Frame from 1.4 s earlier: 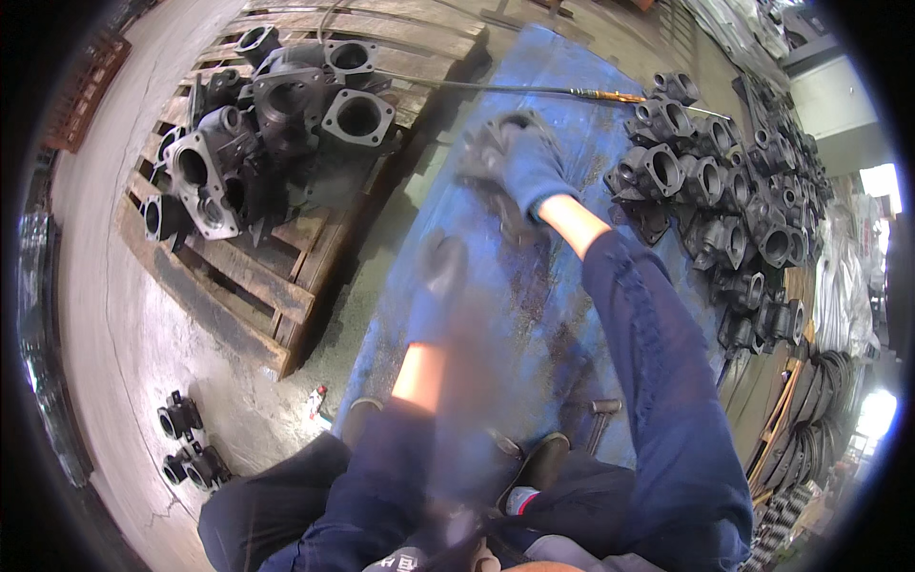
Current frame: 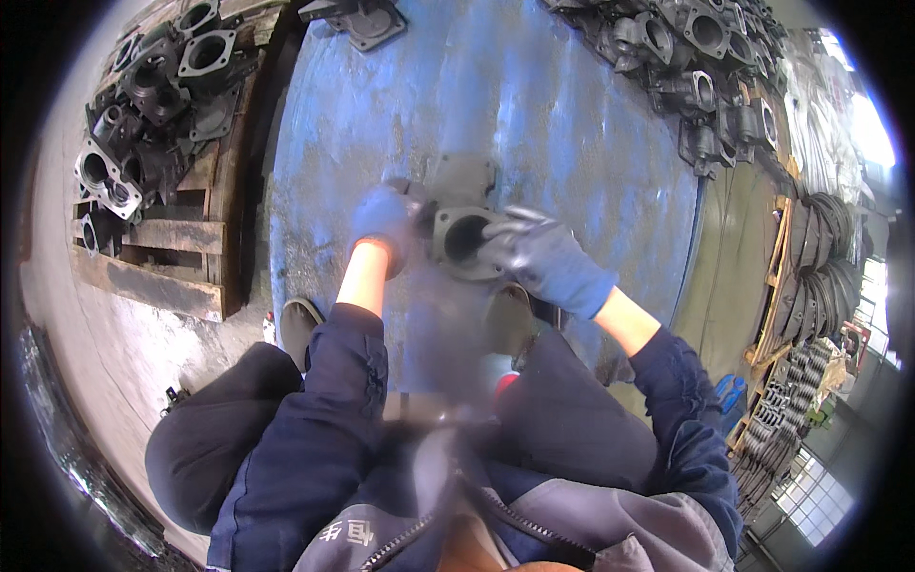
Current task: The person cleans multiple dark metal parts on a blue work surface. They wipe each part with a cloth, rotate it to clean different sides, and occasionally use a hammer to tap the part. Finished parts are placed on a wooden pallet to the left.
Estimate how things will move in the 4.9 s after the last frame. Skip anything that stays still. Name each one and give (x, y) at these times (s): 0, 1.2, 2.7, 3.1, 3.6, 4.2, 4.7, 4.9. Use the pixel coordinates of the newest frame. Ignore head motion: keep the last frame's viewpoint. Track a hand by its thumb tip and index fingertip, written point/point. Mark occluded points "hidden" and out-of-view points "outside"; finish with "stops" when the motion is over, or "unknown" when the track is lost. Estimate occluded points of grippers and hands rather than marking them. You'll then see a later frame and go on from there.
dark cast metal flanged housing: (463, 226) (419, 251) (438, 229) stops
small flat metal scraper: hidden hidden (439, 298) (460, 314) (270, 243) (279, 240) (286, 237) (232, 286)
left hand: (416, 191)/(413, 192) (470, 256)/(485, 248) (327, 103)/(312, 100) (199, 284)/(197, 287) (211, 319)/(218, 314) (221, 329)/(230, 323) (235, 338)/(242, 335) (237, 340)/(245, 337)
right hand: (507, 250)/(494, 247) (414, 203)/(433, 204) (456, 308)/(469, 302) (466, 309)/(470, 308) (294, 239)/(290, 235) (305, 248)/(310, 241) (294, 221)/(301, 212) (252, 277)/(256, 268)

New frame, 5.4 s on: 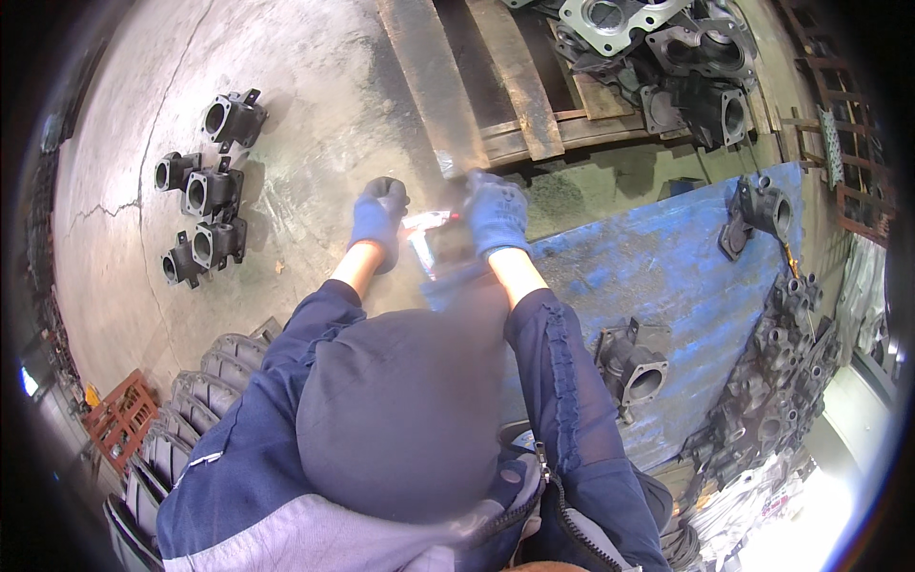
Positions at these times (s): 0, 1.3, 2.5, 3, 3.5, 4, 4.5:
small flat metal scraper: (456, 186) (711, 407) (679, 382) (685, 386) (688, 388) (670, 378) (679, 379)
left hand: (400, 185)/(400, 186) (626, 351)/(644, 328) (611, 357)/(626, 337) (607, 353)/(624, 335) (618, 333)/(620, 323) (613, 316)/(616, 315) (629, 302)/(634, 298)
right hand: (474, 194)/(475, 184) (676, 388)/(674, 371) (629, 367)/(633, 357) (636, 376)/(638, 358) (638, 372)/(645, 358) (619, 363)/(625, 350) (625, 367)/(636, 352)

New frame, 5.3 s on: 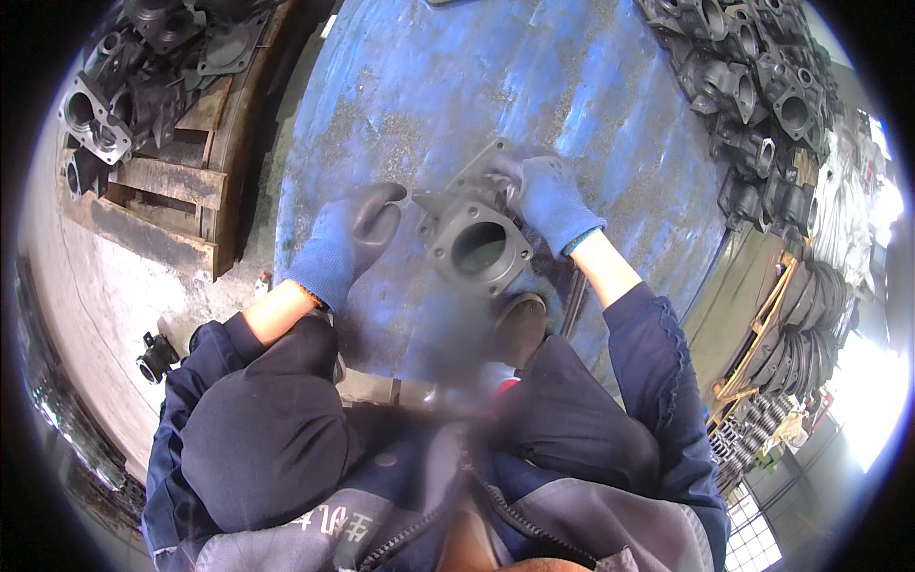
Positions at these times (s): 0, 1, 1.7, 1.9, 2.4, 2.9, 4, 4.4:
dark cast metal flanged housing: (476, 229) (476, 229) (446, 182) (446, 183) (478, 217) (551, 263) (578, 273) (579, 273)
small flat metal scraper: hidden (606, 295) (597, 331) stops
left hand: (392, 212)/(399, 192) (332, 239)/(355, 216) (384, 158)/(390, 149) (391, 153)/(397, 140) (422, 183)/(432, 192) (506, 258)/(507, 249) (516, 243)/(511, 238) (554, 251)/(538, 244)
right hand: (498, 186)/(487, 171) (600, 291)/(597, 290) (592, 288)/(602, 278) (543, 244)/(537, 237) (525, 242)/(523, 228) (627, 278)/(616, 288) (622, 290)/(617, 279) (610, 287)/(615, 291)

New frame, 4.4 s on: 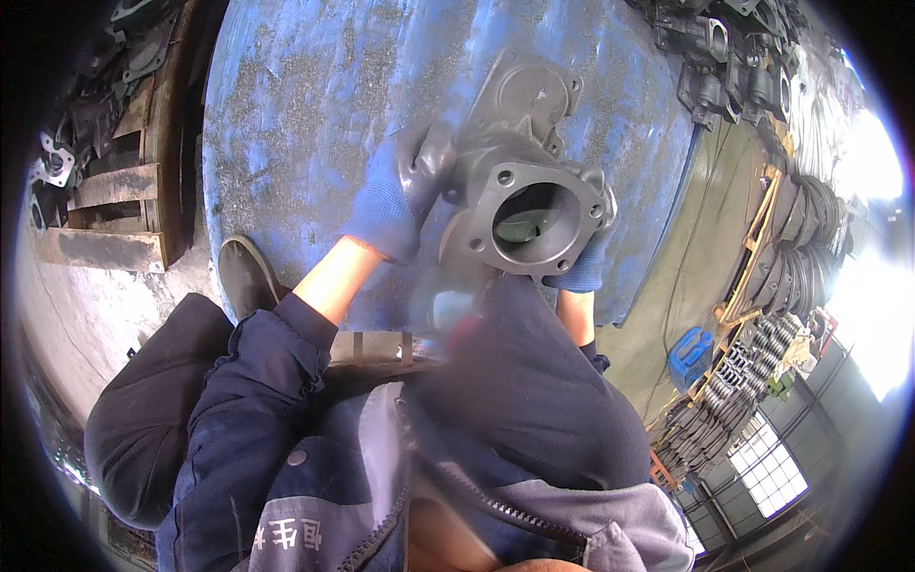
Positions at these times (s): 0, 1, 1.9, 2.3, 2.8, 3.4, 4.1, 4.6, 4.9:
dark cast metal flanged housing: (523, 179) (491, 134) (388, 136) (394, 132) (410, 147) (430, 126) (378, 84) (251, 15) outside
left hand: (462, 136)/(454, 142) (378, 74)/(426, 115) (389, 104)/(422, 122) (388, 102)/(425, 113) (325, 69)/(338, 120) (407, 144)/(376, 107) (404, 134)/(382, 104) (236, 60)/(244, 50) (236, 67)/(225, 73)
right hand: (558, 184)/(565, 188) (580, 148)/(545, 150) (404, 221)/(435, 161) (415, 184)/(449, 138) (498, 128)/(470, 124) (502, 135)/(476, 145) (456, 110)/(439, 103) (256, 5)/outside outside

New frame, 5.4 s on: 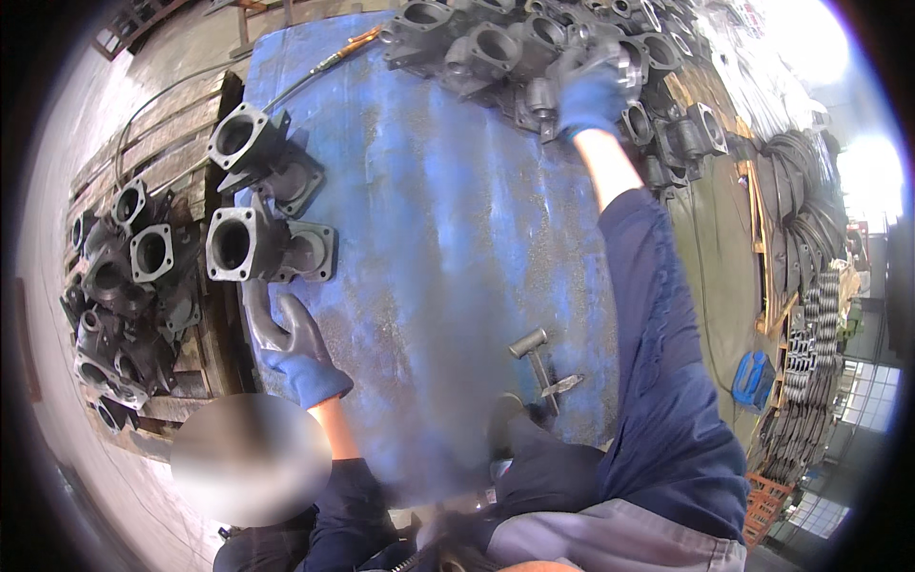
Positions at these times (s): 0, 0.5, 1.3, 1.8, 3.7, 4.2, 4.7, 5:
dark cast metal flanged housing: (606, 64) (585, 52) (435, 240) (425, 344) (505, 340) (492, 343) (492, 340) (505, 328)
left hand: (282, 294)/(252, 283) (332, 297)/(301, 272) (329, 311)/(318, 291) (371, 346)/(365, 351) (448, 375)/(442, 362) (446, 379)/(449, 363) (449, 367)/(447, 363) (452, 368)/(442, 352)
right hand: (569, 59)/(593, 58) (597, 33)/(588, 38) (435, 257)/(447, 253) (453, 365)/(460, 340) (557, 317)/(548, 319) (541, 323)/(548, 321) (544, 319)/(545, 317) (555, 308)/(549, 301)

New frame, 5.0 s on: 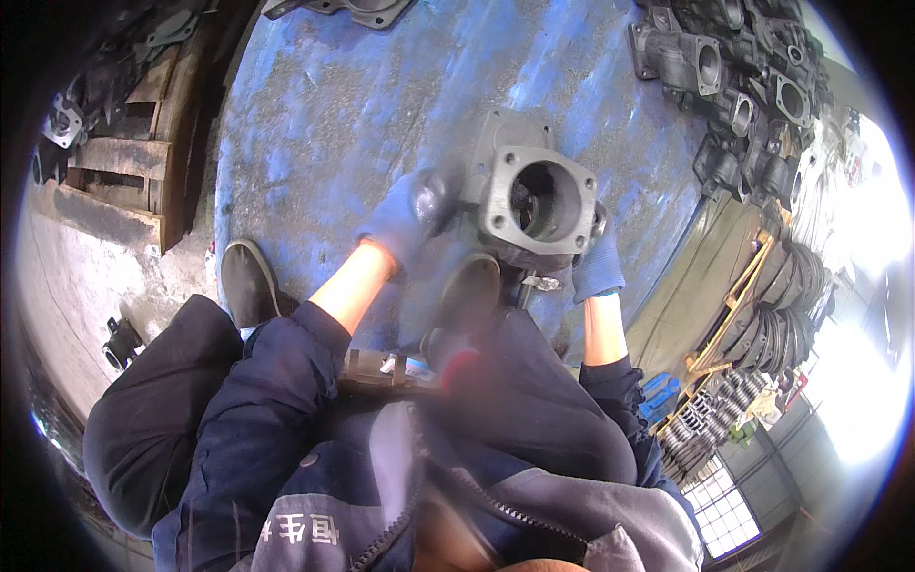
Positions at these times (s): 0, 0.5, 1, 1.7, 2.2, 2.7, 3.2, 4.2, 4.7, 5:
dark cast metal flanged housing: (526, 193) (533, 202) (507, 184) (469, 131) (409, 126) (432, 131) (453, 137) (444, 153) (442, 185) (452, 177)
left hand: (447, 202)/(441, 182) (468, 165)/(457, 194) (420, 115)/(446, 173) (368, 85)/(391, 116) (347, 102)/(358, 96) (355, 104)/(370, 100) (371, 101)/(388, 124) (340, 101)/(378, 128) (349, 99)/(368, 134) (367, 97)/(385, 134)
right hand: (586, 206)/(577, 197) (594, 222)/(576, 209) (555, 197)/(540, 192) (607, 157)/(536, 134) (454, 196)/(486, 131) (485, 195)/(505, 134) (503, 206)/(510, 156) (488, 209)/(494, 187) (514, 192)/(493, 183) (515, 177)/(495, 167)

